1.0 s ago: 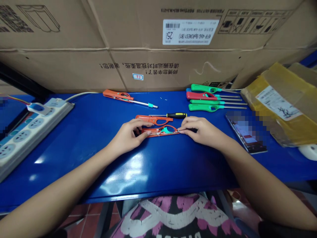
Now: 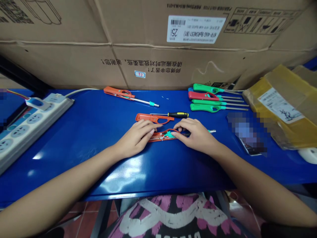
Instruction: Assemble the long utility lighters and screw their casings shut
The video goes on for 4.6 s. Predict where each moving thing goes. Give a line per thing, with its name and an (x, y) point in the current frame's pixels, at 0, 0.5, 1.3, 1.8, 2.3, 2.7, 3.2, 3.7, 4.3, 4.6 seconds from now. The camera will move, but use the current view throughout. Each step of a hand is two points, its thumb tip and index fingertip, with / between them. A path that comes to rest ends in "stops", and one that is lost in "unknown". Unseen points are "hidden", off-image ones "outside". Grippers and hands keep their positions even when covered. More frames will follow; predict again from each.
left hand: (154, 133)/(164, 128) (151, 137)/(163, 133) (146, 138)/(163, 136) (154, 144)/(170, 141) (155, 145)/(171, 141) (157, 146)/(170, 140) (150, 136)/(160, 132) (148, 128)/(156, 124) (152, 135)/(161, 126) (146, 121)/(149, 112)
right hand: (173, 134)/(174, 132) (172, 138)/(173, 132) (181, 137)/(182, 139) (181, 137)/(183, 139) (178, 137)/(179, 135) (178, 137)/(179, 135) (183, 137)/(187, 138) (177, 135)/(177, 130) (169, 151)/(159, 136) (179, 133)/(175, 124)

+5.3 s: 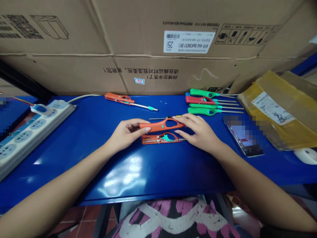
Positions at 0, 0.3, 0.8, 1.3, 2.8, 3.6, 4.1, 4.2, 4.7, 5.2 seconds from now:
orange lighter casing half: (161, 126) (163, 132) (162, 137) (162, 138) (162, 134) (161, 141) (161, 137) (161, 137) (163, 133) (163, 136)
left hand: (151, 129)/(151, 125) (154, 133)/(154, 128) (153, 145)/(157, 135) (153, 144)/(155, 137) (149, 138)/(155, 131) (158, 148)/(162, 142) (155, 145)/(158, 138) (155, 145)/(158, 138) (152, 140)/(153, 139) (159, 145)/(162, 135)
right hand: (178, 129)/(172, 119) (175, 135)/(171, 125) (175, 141)/(175, 136) (174, 143)/(173, 137) (177, 138)/(175, 134) (170, 141)/(169, 139) (176, 137)/(176, 135) (175, 138)/(176, 136) (178, 133)/(177, 131) (171, 140)/(165, 131)

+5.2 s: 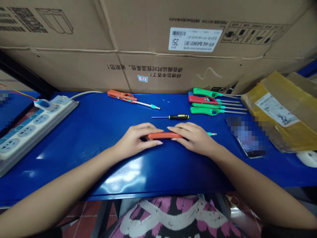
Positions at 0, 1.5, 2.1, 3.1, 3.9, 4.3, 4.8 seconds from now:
orange utility lighter body: (167, 136) (166, 131) (164, 136) (165, 143) (171, 139) (171, 140) (173, 140)
orange lighter casing half: (165, 135) (164, 131) (162, 135) (163, 143) (169, 139) (169, 139) (171, 140)
black and yellow screwdriver: (175, 117) (175, 117) (175, 117) (175, 117) (177, 119) (188, 116) (187, 115)
left hand: (162, 143)/(164, 133) (154, 137)/(157, 130) (156, 140)/(158, 136) (161, 150)/(166, 143) (156, 146)/(162, 134) stops
right hand: (173, 138)/(167, 130) (181, 133)/(179, 132) (176, 138)/(177, 137) (169, 144)/(168, 143) (182, 123)/(180, 121) (191, 120)/(189, 117) (188, 119)/(186, 116)

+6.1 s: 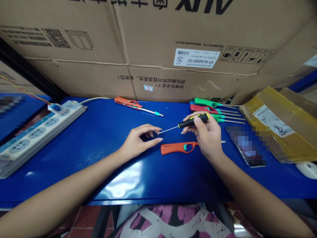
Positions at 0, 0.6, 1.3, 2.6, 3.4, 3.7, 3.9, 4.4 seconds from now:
black and yellow screwdriver: (187, 123) (188, 124) (186, 127) (185, 131) (185, 133) (183, 134) (183, 133) (191, 130)
tiny silver screw: (158, 134) (160, 137) (161, 142) (162, 145) (162, 145) (162, 145) (162, 145) (165, 145)
left hand: (162, 140)/(162, 131) (161, 140)/(160, 141) (162, 144)/(161, 145) (159, 147)/(158, 149) (160, 148)/(160, 149) (160, 148)/(159, 149) (160, 148)/(160, 149) (166, 157)/(168, 141)
right hand: (194, 117)/(192, 118) (194, 117)/(193, 119) (189, 120)/(190, 122) (186, 127)/(186, 126) (186, 129)/(185, 127) (182, 133)/(182, 131) (179, 134)/(186, 132) (196, 125)/(194, 125)

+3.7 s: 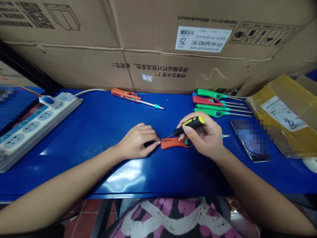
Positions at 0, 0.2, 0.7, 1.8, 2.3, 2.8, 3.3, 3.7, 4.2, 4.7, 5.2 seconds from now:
black and yellow screwdriver: (184, 128) (184, 127) (194, 124) (187, 131) stops
left hand: (159, 143)/(159, 144) (160, 142)/(159, 143) (166, 152)/(168, 135) (167, 153)/(169, 140) stops
right hand: (183, 128)/(184, 125) (180, 129)/(188, 126) (200, 119)/(197, 119) (181, 135)/(183, 128) (181, 134)/(183, 127) (181, 136)/(183, 128) (181, 137)/(182, 128) (184, 138)/(185, 128) (182, 136)/(184, 128) stops

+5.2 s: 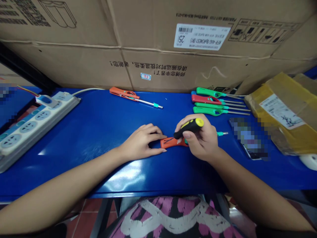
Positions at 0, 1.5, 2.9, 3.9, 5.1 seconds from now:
orange lighter casing half: (175, 142) (176, 141) (180, 139) (175, 141) (181, 139)
black and yellow screwdriver: (186, 129) (177, 126) (171, 134) (174, 128) (176, 134)
right hand: (180, 134)/(182, 126) (177, 129)/(166, 107) (172, 138)/(161, 125) (177, 133)/(161, 111) (166, 138)/(162, 124)

